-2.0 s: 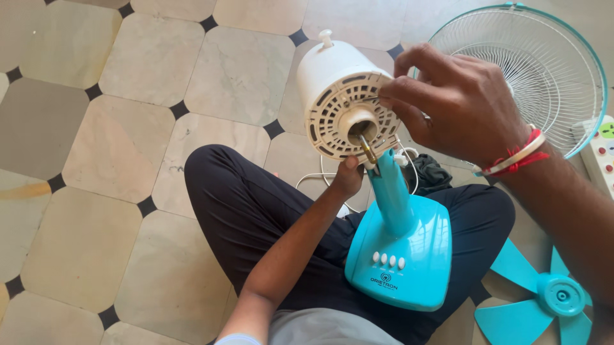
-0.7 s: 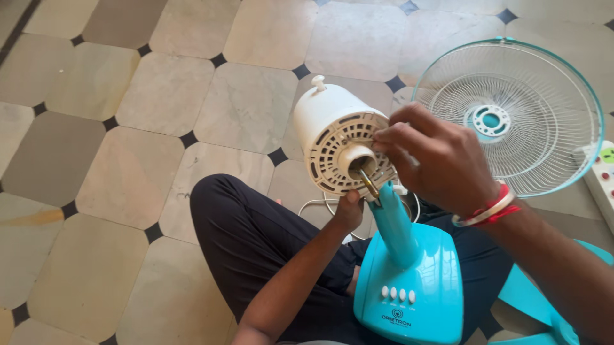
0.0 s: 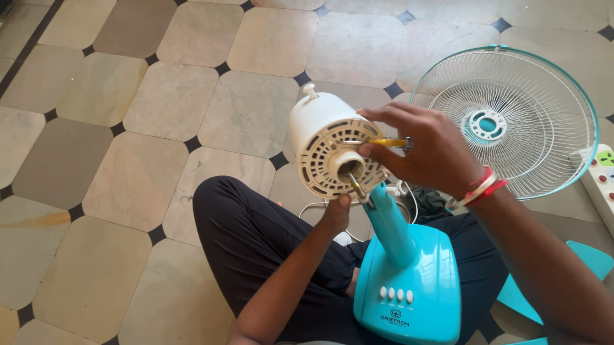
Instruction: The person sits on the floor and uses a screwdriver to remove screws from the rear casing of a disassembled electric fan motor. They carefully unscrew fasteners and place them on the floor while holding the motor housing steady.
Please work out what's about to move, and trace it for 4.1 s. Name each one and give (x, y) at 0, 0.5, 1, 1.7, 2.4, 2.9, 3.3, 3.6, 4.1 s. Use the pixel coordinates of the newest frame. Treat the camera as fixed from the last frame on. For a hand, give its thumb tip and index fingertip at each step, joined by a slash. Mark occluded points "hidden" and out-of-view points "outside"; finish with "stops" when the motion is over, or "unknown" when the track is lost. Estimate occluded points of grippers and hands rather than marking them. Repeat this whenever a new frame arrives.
yellow-handled screwdriver: (382, 143) (384, 164) (399, 170) (394, 175) (389, 180) (400, 176) (385, 167) stops
left hand: (344, 199)/(364, 177) (355, 193)/(361, 173) (363, 181)/(363, 176) (356, 193)/(346, 179) (374, 215)/(361, 204) (387, 233)/(371, 223) (381, 232)/(371, 222) (384, 230)/(375, 223) (396, 238)/(385, 239)
right hand: (358, 152)/(360, 116) (363, 170)/(371, 132) (386, 180)/(376, 149) (367, 203)/(369, 166) (393, 188)/(380, 167) (403, 187)/(401, 169) (395, 182)/(394, 168) (403, 197)/(396, 172) (398, 172)/(395, 166)

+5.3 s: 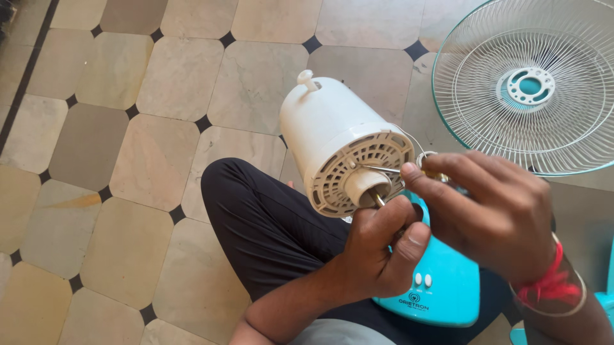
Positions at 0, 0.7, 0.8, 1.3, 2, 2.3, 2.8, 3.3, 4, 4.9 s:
table fan body with white motor housing and turquoise base: (375, 186) (371, 182) (373, 181) (378, 189) (377, 193) (379, 192) (375, 195) (378, 194) (393, 202) (378, 191)
yellow-handled screwdriver: (413, 173) (432, 172) (418, 178) (424, 198) (424, 200) (419, 198) (428, 202) (412, 193) (427, 203) outside
left hand: (422, 226)/(407, 240) (415, 226)/(400, 236) (414, 222)/(403, 233) (430, 232)/(421, 245) (433, 237)/(426, 242) (438, 238)/(429, 245) (437, 233)/(446, 229) (439, 235)/(445, 230) (473, 247)/(480, 239) (417, 224)/(425, 218)
right hand: (420, 200)/(408, 169) (442, 191)/(429, 159) (440, 205)/(423, 172) (456, 216)/(420, 179) (461, 218)/(426, 183) (458, 228)/(425, 186) (453, 245)/(409, 196) (434, 220)/(411, 180) (470, 261)/(463, 227) outside

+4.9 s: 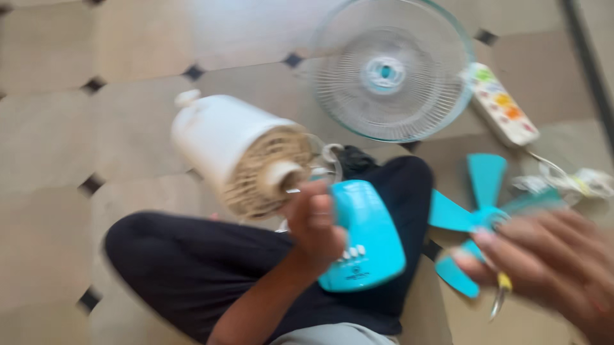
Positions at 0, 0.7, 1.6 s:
table fan body with white motor housing and turquoise base: (283, 180) (268, 186) (297, 187)
yellow-handled screwdriver: (502, 278) (433, 180) (367, 179)
left hand: (320, 200)/(327, 194) (312, 206)/(310, 215) (345, 215)/(341, 221)
right hand: (460, 252)/(483, 237) (438, 210)/(423, 213) (368, 197)/(362, 166)

